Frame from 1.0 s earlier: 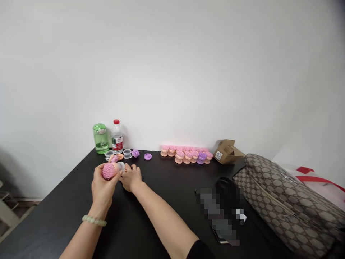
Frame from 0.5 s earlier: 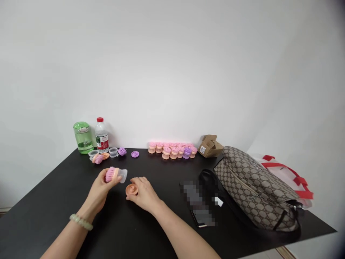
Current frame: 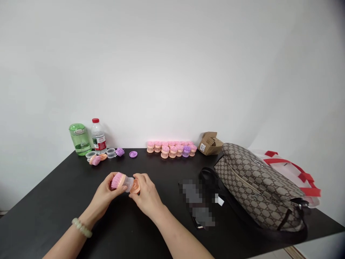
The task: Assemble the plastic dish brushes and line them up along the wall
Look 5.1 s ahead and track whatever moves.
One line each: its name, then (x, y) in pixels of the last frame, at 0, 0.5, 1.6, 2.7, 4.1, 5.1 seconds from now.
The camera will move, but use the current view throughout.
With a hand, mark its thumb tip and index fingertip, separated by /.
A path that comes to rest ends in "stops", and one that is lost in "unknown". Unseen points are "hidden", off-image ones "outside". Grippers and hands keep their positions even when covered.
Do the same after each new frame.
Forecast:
pink brush head with clear body: (121, 181) (120, 181) (117, 182) (120, 185) (117, 189) (117, 187)
peach plastic brush cap: (135, 186) (132, 186) (126, 187) (134, 184) (129, 189) (132, 184)
left hand: (128, 184)/(123, 177) (127, 185)/(123, 177) (124, 180)/(127, 179) (127, 193)/(124, 179) (124, 186)/(119, 187) (127, 198)/(119, 179)
right hand: (132, 196)/(132, 177) (127, 200)/(131, 173) (131, 191)/(121, 177) (129, 190)/(131, 179) (135, 190)/(124, 183) (130, 189)/(131, 179)

